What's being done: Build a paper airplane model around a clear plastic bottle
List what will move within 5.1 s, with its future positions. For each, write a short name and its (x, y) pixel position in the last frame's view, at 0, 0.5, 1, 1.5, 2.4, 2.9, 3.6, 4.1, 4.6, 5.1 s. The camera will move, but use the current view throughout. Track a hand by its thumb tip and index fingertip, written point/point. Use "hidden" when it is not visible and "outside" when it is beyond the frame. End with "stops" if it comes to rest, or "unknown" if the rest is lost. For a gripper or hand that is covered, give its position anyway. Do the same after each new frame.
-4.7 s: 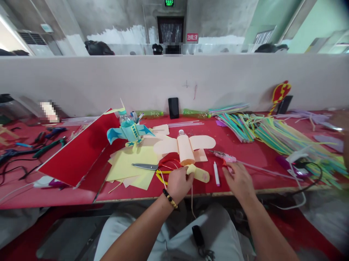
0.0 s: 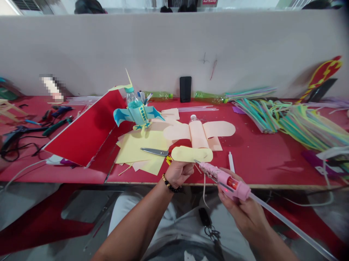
yellow paper tail wing with stars: (192, 154) (190, 154) (189, 154) (188, 154) (182, 160) (199, 168) (203, 160) (219, 139) (201, 136) (201, 140)
pink hot glue gun: (228, 182) (229, 183) (241, 173) (260, 159) (245, 152) stops
left hand: (195, 158)/(194, 160) (194, 157)/(193, 159) (194, 157)/(189, 161) (192, 157)/(192, 158) (184, 167)/(181, 162) (193, 175)/(195, 176) (204, 178)/(206, 177) (189, 149)/(188, 143) (191, 141)/(190, 134) (196, 160)/(200, 152)
right hand: (222, 192)/(221, 170) (223, 195)/(221, 174) (234, 185)/(231, 179) (253, 162)/(252, 166) (252, 154)/(257, 161) (208, 194)/(215, 188) (214, 165)/(214, 167) (227, 139)/(226, 137) (211, 132)/(210, 133) (209, 136)/(209, 139)

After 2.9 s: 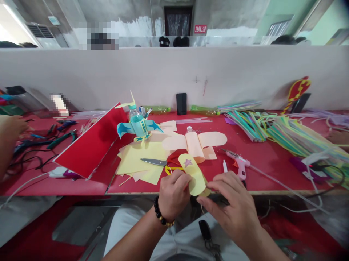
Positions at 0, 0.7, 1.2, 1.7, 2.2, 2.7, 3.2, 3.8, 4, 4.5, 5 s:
yellow paper tail wing with stars: (194, 175) (198, 167) (212, 149) (196, 146) (196, 150) (195, 150) (194, 150) (194, 149) (195, 149) (196, 148) (198, 149)
left hand: (189, 182)/(191, 182) (199, 184)/(201, 183) (186, 158)/(185, 153) (187, 150)/(186, 144) (192, 168)/(196, 161) (192, 168)/(196, 160) (192, 169)/(196, 160) (192, 169)/(196, 160) (192, 170)/(196, 159) (188, 166)/(193, 158) (193, 145)/(184, 149)
right hand: (202, 197)/(207, 191) (207, 171)/(208, 173) (218, 148)/(217, 146) (204, 142)/(204, 143) (203, 146)/(204, 149) (202, 147)/(202, 148) (199, 148)/(200, 147) (199, 150)/(199, 140) (200, 150)/(200, 140) (202, 149)/(203, 140) (202, 150)/(203, 143)

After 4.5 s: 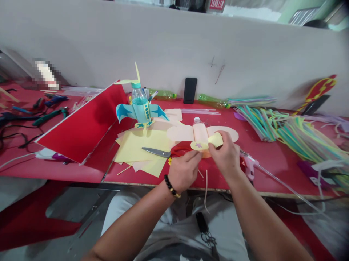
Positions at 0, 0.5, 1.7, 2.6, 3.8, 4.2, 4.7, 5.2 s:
yellow paper tail wing with stars: (207, 143) (208, 144) (203, 150) (206, 143) stops
left hand: (197, 161)/(203, 154) (204, 138)/(193, 141) (200, 144)/(198, 143) (206, 140)/(202, 140) (204, 141)/(201, 142) (203, 141)/(201, 142) stops
right hand: (214, 144)/(216, 134) (212, 145)/(215, 137) (218, 142)/(216, 140) (215, 138)/(220, 142) (215, 141)/(216, 144) stops

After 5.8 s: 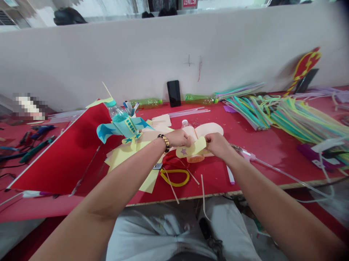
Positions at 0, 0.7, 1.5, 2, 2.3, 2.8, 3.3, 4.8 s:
left hand: (189, 147)/(186, 146) (191, 144)/(189, 143) (187, 158)/(193, 148) (187, 157)/(192, 152) (187, 159)/(191, 151) (188, 160)/(193, 153) (189, 155)/(192, 153) (199, 149)/(194, 153)
right hand: (204, 146)/(205, 148) (203, 144)/(202, 143) (215, 157)/(204, 151) (206, 156)/(199, 154) (203, 157)/(199, 154) (202, 156)/(199, 154) (203, 157)/(201, 155) (203, 158)/(196, 152)

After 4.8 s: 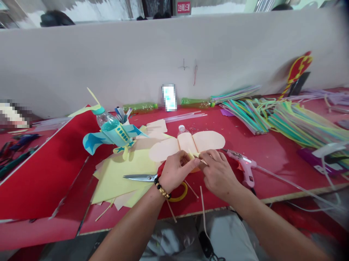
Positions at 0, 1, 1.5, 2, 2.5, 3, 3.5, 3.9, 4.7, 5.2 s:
pink hot glue gun: (244, 162) (255, 166) (255, 167) (226, 161) (221, 160) (221, 160) (220, 158) (221, 160) (223, 160) (228, 160)
left hand: (197, 160)/(191, 164) (199, 161)/(190, 162) (189, 159)/(188, 163) (187, 162)/(188, 167) (186, 163)/(188, 169) unknown
right hand: (202, 169)/(194, 162) (253, 177)/(259, 183) (242, 181)/(240, 173) (224, 170)/(218, 172) (219, 169)/(223, 179) (218, 169)/(223, 177) (217, 167)/(221, 174) (219, 169)/(223, 177) (219, 170)/(224, 178) (225, 169)/(223, 177)

